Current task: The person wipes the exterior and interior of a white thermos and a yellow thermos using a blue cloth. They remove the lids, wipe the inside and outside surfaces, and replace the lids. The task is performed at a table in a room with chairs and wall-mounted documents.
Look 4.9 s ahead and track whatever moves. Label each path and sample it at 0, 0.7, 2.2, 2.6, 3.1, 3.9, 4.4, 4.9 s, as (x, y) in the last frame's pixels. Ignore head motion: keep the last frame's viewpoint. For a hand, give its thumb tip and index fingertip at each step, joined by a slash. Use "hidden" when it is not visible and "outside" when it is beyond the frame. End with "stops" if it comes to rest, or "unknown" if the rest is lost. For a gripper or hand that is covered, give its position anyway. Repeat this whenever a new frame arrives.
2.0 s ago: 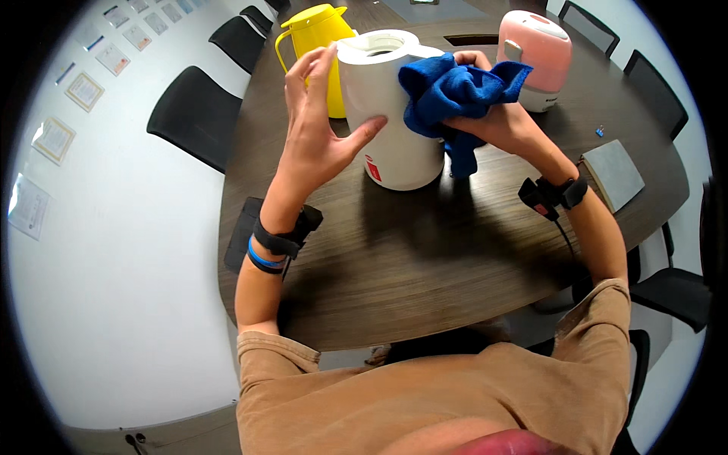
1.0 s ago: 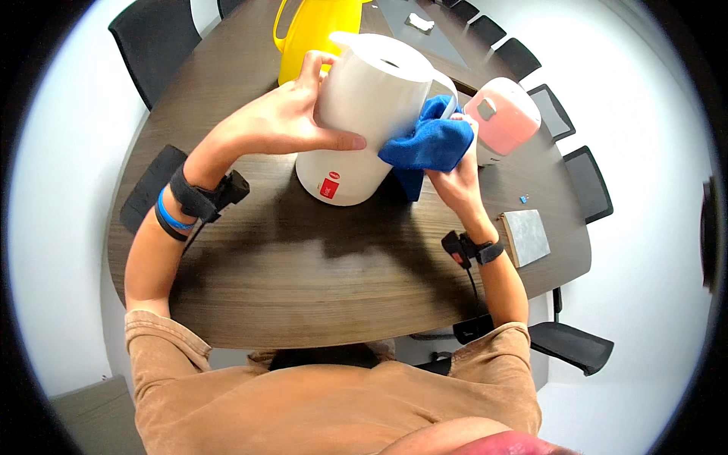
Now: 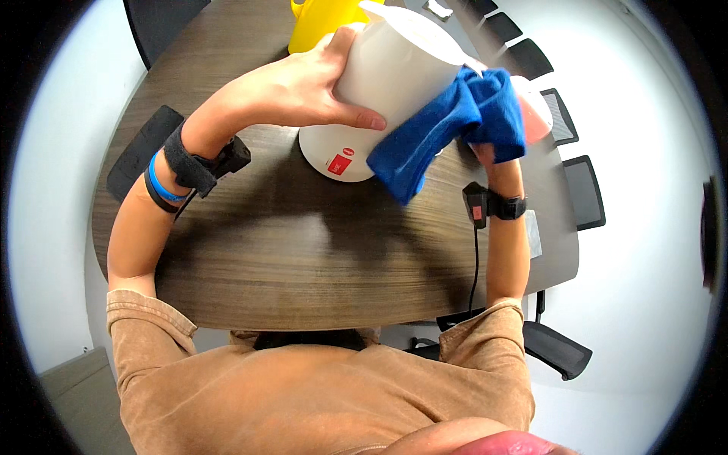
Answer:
white thermos lid: hidden hidden hidden (430, 125) (492, 64) (439, 23) (434, 25) (434, 29)
blue cloth: (449, 123) (417, 173) (454, 180) (457, 189) stops
right hand: (458, 101)/(462, 72) (429, 158)/(426, 142) (443, 142)/(447, 129) (437, 127)/(434, 102) (473, 71)/(505, 53) (445, 48)/(444, 12) (437, 21)/outside (423, 19)/(390, 5)

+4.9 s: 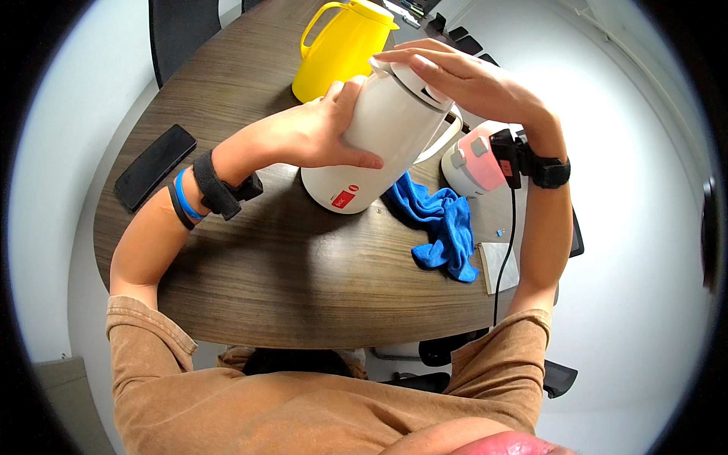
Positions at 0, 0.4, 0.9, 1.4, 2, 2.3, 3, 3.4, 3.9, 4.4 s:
white thermos: (375, 139) (374, 138) (371, 137) (375, 139) (374, 141) (373, 141) (378, 145) (396, 155) (393, 159) (400, 158)
white thermos lid: (422, 82) (422, 79) (420, 77) (422, 79) (422, 79) (422, 81) (410, 80) (421, 89) (421, 92) (435, 94)
blue cloth: (438, 222) (438, 222) (438, 222) (438, 222) (438, 222) (438, 222) (437, 220) (496, 201) (438, 215) (430, 214)
left hand: (377, 163)/(371, 83) (377, 161)/(368, 82) (375, 159)/(365, 80) (382, 161)/(367, 83) (383, 160)/(370, 85) (381, 160)/(365, 89) (359, 133)/(360, 69) (393, 165)/(380, 74) (377, 168)/(392, 71) (374, 184)/(396, 73)
right hand: (414, 73)/(387, 59) (430, 62)/(425, 29) (426, 83)/(422, 27) (420, 96)/(415, 54) (414, 107)/(425, 62) (409, 100)/(428, 64) (425, 241)/(421, 201) (465, 174)/(475, 131) (388, 215)/(399, 167) (385, 233)/(397, 163)

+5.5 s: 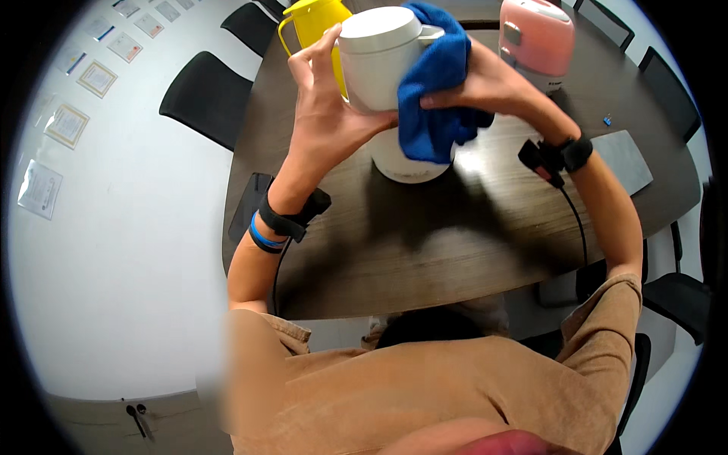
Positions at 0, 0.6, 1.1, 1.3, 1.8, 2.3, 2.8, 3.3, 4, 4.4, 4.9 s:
white thermos: (396, 97) (394, 95) (409, 97) (403, 100) (415, 90) (410, 93) (411, 94) (410, 96) (405, 86) (403, 90) (395, 88)
white thermos lid: (379, 26) (381, 23) (387, 25) (382, 29) (397, 22) (391, 23) (394, 21) (388, 24) (389, 17) (382, 19) (370, 26)
blue cloth: (436, 89) (448, 108) (469, 121) (468, 114) (469, 112) (469, 61) (478, 124) (475, 137) (470, 123) (468, 128) (437, 148)
left hand: (397, 119)/(344, 25) (390, 122)/(341, 98) (371, 150)/(371, 116) (372, 153)/(353, 72) (410, 139)/(349, 25) (416, 134)/(354, 31) (414, 138)/(351, 41) (412, 138)/(363, 68) (405, 120)/(366, 71) (377, 103)/(333, 55) (395, 79)/(362, 19)
right hand: (429, 117)/(415, 46) (441, 130)/(425, 64) (462, 167)/(434, 92) (455, 147)/(431, 76) (460, 152)/(438, 77) (443, 97)/(430, 15) (461, 158)/(436, 101) (451, 161)/(439, 111) (460, 120)/(453, 96) (464, 161)/(454, 113) (442, 159)/(416, 136)

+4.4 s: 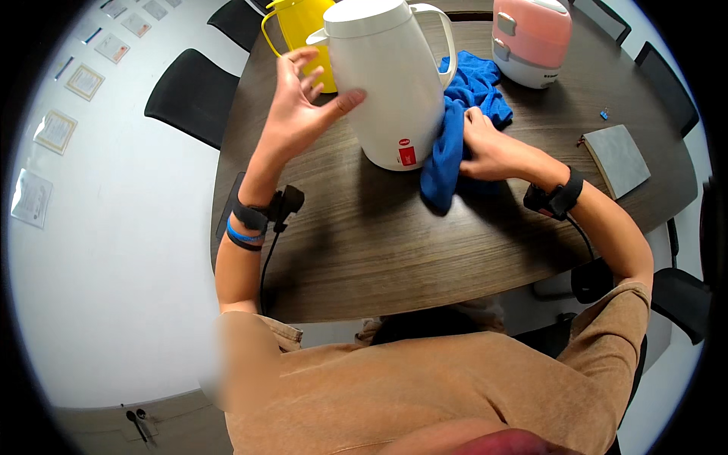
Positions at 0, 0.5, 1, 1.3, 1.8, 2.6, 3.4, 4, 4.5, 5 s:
white thermos: (389, 86) (381, 86) (338, 98) (295, 128) (302, 146) (302, 160) (317, 188) (332, 179) (335, 180) (327, 161)
white thermos lid: (366, 13) (352, 21) (254, 63) (213, 134) (236, 174) (239, 187) hidden hidden hidden hidden
blue cloth: (458, 125) (427, 145) (423, 159) (394, 131) (391, 116) (372, 145) (408, 135) (420, 127) (421, 126) (421, 121)
left hand: (363, 101)/(315, 51) (380, 77)/(344, 13) (293, 107)/(244, 66) (256, 167)/(215, 103) (281, 198)/(238, 142) (274, 207)/(260, 137) (293, 242)/(282, 134) (300, 260)/(297, 146) (332, 246)/(312, 145) (335, 194)/(299, 122)
right hand: (454, 156)/(444, 107) (431, 157)/(404, 134) (452, 143)/(403, 124) (397, 127)/(366, 74) (379, 96)/(361, 60) (401, 162)/(351, 91) (391, 108)/(378, 101) (432, 185)/(391, 155) (432, 173)/(406, 151) (419, 170)/(396, 144)

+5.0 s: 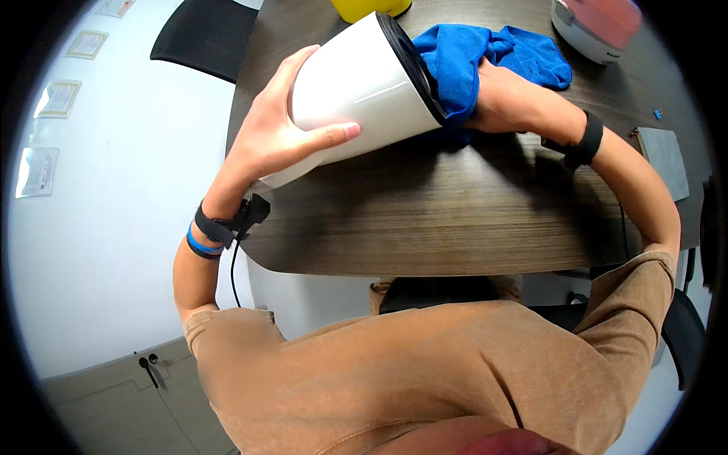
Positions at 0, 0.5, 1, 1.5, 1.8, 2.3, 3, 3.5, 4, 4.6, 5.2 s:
white thermos: (350, 97) (346, 90) (354, 96) (369, 97) (372, 92) (362, 93) (358, 94) (364, 92) (361, 92) (350, 80) (455, 13)
blue cloth: (466, 66) (478, 95) (469, 84) (493, 102) (501, 80) (495, 89) (515, 149) (493, 95) (521, 127) (501, 147) (501, 147)
left hand: (357, 137)/(319, 51) (351, 128)/(316, 50) (358, 136)/(321, 50) (353, 133)/(317, 48) (361, 130)/(325, 47) (362, 127)/(327, 47) (354, 130)/(321, 48) (358, 130)/(328, 47) (351, 126)/(312, 51) (280, 114)/(272, 76) outside
right hand: (458, 119)/(435, 86) (485, 139)/(473, 107) (462, 99)/(428, 54) (460, 89)/(428, 64) (475, 82)/(440, 57) (472, 88)/(438, 63) (481, 112)/(460, 88) (455, 60)/(426, 24) (542, 77)/(550, 45) (427, 91)/(377, 11) (509, 53)/(495, 6)

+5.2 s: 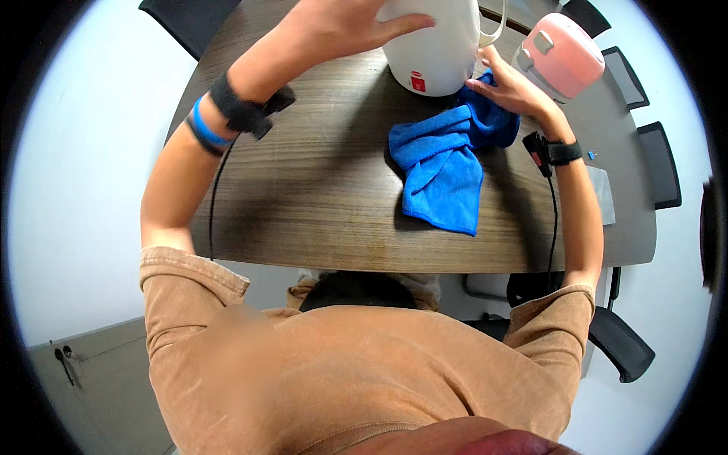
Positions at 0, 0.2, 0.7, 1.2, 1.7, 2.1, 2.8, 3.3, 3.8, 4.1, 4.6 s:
white thermos: (435, 40) (432, 30) (459, 30) (464, 21) stops
yellow thermos: outside outside outside outside outside (340, 7) (324, 33) stops
left hand: (422, 18)/outside outside outside outside outside outside (316, 4)/outside (333, 14)/outside stops
right hand: (466, 84)/(468, 43) (470, 129)/(471, 94) (462, 143)/(442, 117) (460, 144)/(444, 118) (458, 145)/(440, 120) (472, 147)/(476, 98) (426, 12)/outside outside outside outside outside

